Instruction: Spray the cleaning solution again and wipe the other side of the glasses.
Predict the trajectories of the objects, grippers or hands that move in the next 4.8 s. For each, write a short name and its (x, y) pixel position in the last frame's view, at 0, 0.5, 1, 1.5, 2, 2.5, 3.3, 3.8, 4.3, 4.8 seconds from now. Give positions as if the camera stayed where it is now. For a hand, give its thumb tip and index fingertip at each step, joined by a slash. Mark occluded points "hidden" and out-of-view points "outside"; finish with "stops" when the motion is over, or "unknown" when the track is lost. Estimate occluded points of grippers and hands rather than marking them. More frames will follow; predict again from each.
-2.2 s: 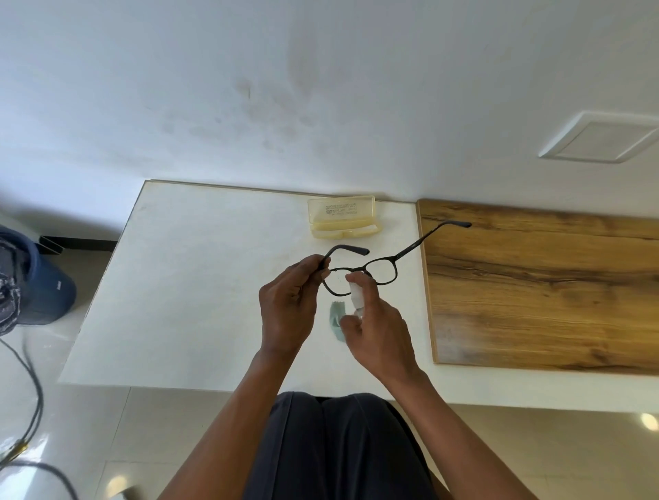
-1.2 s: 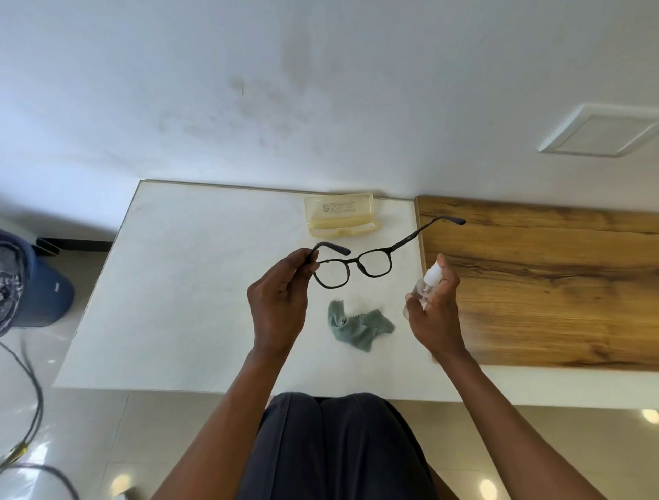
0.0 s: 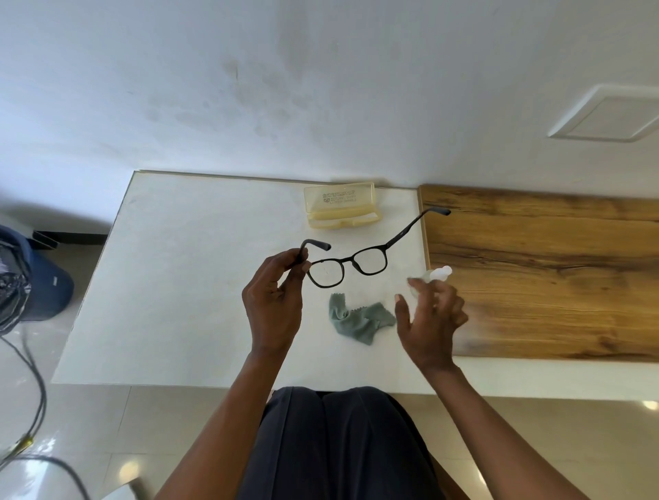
black-framed glasses: (347, 262) (346, 264) (345, 258) (351, 262) (359, 259) stops
green wiping cloth: (359, 320) (356, 320) (361, 304) (353, 295) (342, 277) (341, 275) (350, 279) (351, 275) (351, 280) (348, 270)
left hand: (303, 263)/(301, 249) (303, 268)/(300, 252) (304, 268)/(303, 255) (307, 269)/(307, 254) (313, 267)/(315, 255) stops
right hand: (398, 297)/(407, 285) (384, 316)/(386, 311) (386, 302)/(385, 308) (354, 262)/(351, 263) (319, 285)/(330, 258) (328, 292)/(345, 271) (337, 294)/(346, 280) (329, 287)/(332, 262) (329, 290)/(348, 284) (328, 290)/(331, 265)

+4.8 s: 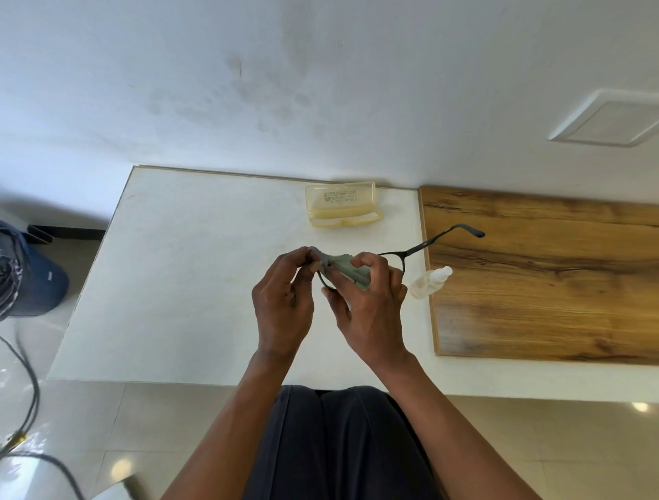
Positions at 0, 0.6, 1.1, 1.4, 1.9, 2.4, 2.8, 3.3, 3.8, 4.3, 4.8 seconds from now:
black-framed glasses: (362, 262) (357, 260) (363, 260) (361, 261) (362, 251) (366, 241) (365, 240) (365, 241) (362, 247) (347, 250) (354, 259)
green wiping cloth: (350, 269) (352, 272) (347, 270) (346, 277) (357, 255) (349, 253) (357, 242) (347, 256) (347, 251) (362, 299) (377, 249)
left hand: (307, 263)/(315, 253) (307, 267)/(313, 258) (308, 264)/(315, 253) (306, 266)/(312, 256) (317, 253)/(322, 244) (320, 239)/(325, 229) (318, 237)/(324, 226) (314, 238)/(320, 228) (309, 242)/(316, 231) (293, 245)/(299, 235) (299, 254)/(303, 240)
right hand: (329, 288)/(332, 264) (336, 289)/(353, 276) (333, 290)/(331, 271) (334, 297)/(345, 285) (341, 281)/(353, 258) (347, 269)/(353, 259) (345, 264)/(352, 242) (343, 269)/(350, 257) (335, 271)/(334, 250) (356, 271)/(358, 263) (383, 259)/(381, 249)

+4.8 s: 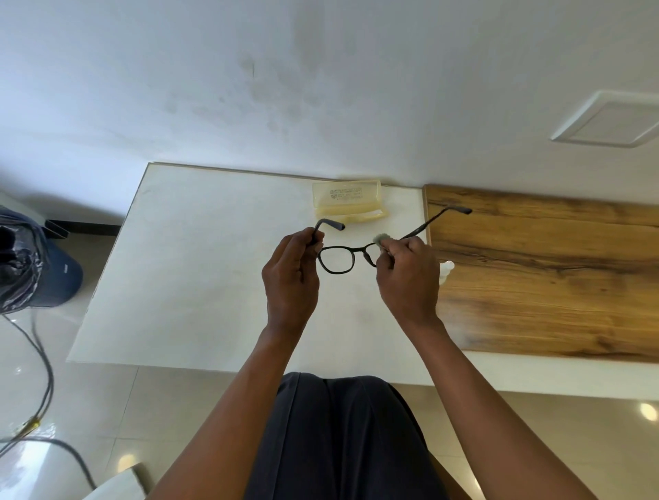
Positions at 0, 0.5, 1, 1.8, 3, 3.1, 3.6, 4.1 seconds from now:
green wiping cloth: (381, 242) (373, 251) (384, 251) (387, 246) (378, 254) (381, 258) (381, 249) (387, 256)
right hand: (387, 252)/(384, 242) (370, 272)/(369, 254) (369, 271)/(380, 250) (368, 267)/(379, 244) (369, 277)/(366, 260) (369, 278)/(372, 264) (365, 271)/(370, 246) (367, 273)/(383, 258)

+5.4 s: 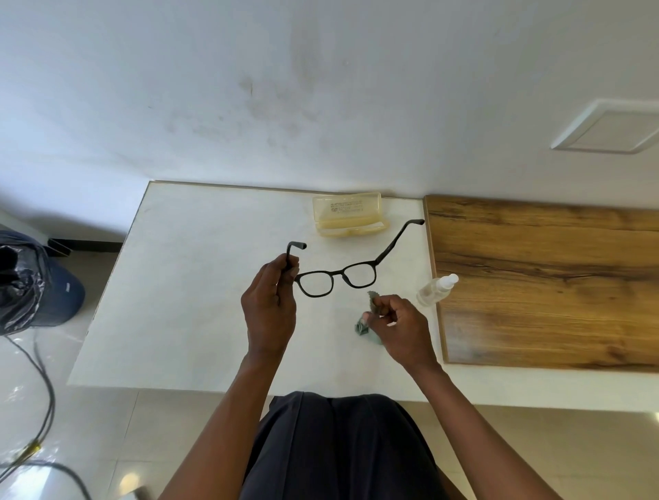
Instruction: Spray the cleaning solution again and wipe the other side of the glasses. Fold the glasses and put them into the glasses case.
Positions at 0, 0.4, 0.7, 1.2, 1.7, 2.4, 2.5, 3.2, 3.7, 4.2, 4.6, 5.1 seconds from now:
black-framed glasses: (338, 274) (339, 276) (343, 282) (346, 285) (344, 285) (339, 292) (338, 294) (343, 290) (346, 286) (345, 280) (341, 288) (343, 287)
left hand: (286, 271)/(289, 259) (289, 273)/(292, 260) (295, 279)/(297, 264) (300, 282)/(302, 268) (303, 279)/(306, 253) (298, 301)/(317, 279) (302, 300)/(317, 280) (301, 291)/(304, 284) (303, 287)/(307, 279) (312, 286)/(312, 280) (320, 290)/(321, 283) (315, 276)/(317, 270)
right hand: (366, 312)/(372, 306) (380, 291)/(391, 301) (380, 270)/(388, 281) (376, 276)/(385, 278) (389, 270)/(382, 288) (373, 273)/(374, 273) (372, 276)/(373, 273) (386, 278)/(383, 268) (396, 284)/(381, 267) (373, 280)/(373, 255) (320, 310)/(327, 268) (330, 296)/(336, 265)

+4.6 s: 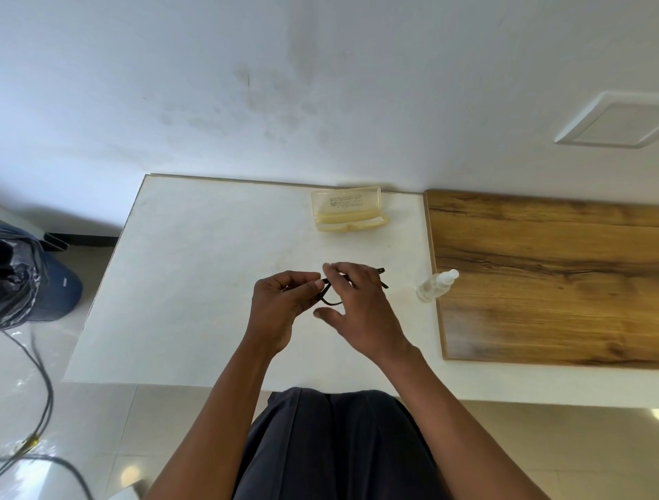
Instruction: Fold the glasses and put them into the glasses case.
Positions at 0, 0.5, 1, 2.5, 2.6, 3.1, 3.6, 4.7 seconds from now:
black-framed glasses: (340, 283) (342, 283) (337, 267) (352, 233) (353, 223) (353, 207) (355, 223) (353, 225)
left hand: (318, 286)/(320, 279) (314, 271)/(315, 266) (301, 281)/(306, 275) (318, 234)/(313, 227) (321, 224)/(315, 216) (324, 217)/(321, 206) (324, 224)/(320, 216) (315, 231)/(317, 218)
right hand: (318, 306)/(326, 263) (328, 292)/(335, 260) (363, 274)/(363, 252) (382, 233)/(383, 221) (383, 220)/(384, 210) (384, 213)/(378, 204) (377, 227)/(387, 214) (388, 234)/(385, 222)

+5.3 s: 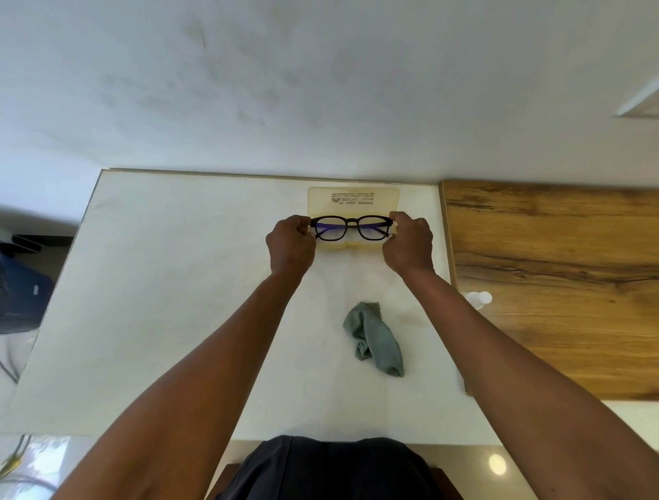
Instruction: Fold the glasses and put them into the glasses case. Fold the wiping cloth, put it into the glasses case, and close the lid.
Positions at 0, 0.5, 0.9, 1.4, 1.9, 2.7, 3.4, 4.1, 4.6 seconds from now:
green wiping cloth: (375, 337) (375, 337) (375, 337) (375, 337) (369, 337) (350, 317) (325, 316) (333, 248) (330, 312)
left hand: (305, 233)/(309, 220) (300, 231)/(308, 226) (290, 230)/(296, 232) (357, 296)/(354, 298) (351, 310)/(352, 305) (335, 279)/(343, 275) (297, 275)/(299, 263) (294, 236)/(293, 214) (304, 356)/(311, 346)
right hand: (396, 239)/(393, 210) (396, 234)/(393, 216) (393, 227)/(395, 223) (391, 303)/(391, 307) (373, 304)/(373, 308) (363, 319)/(354, 316) (364, 301)/(376, 308) (375, 246)/(377, 212) (373, 353)/(363, 331)

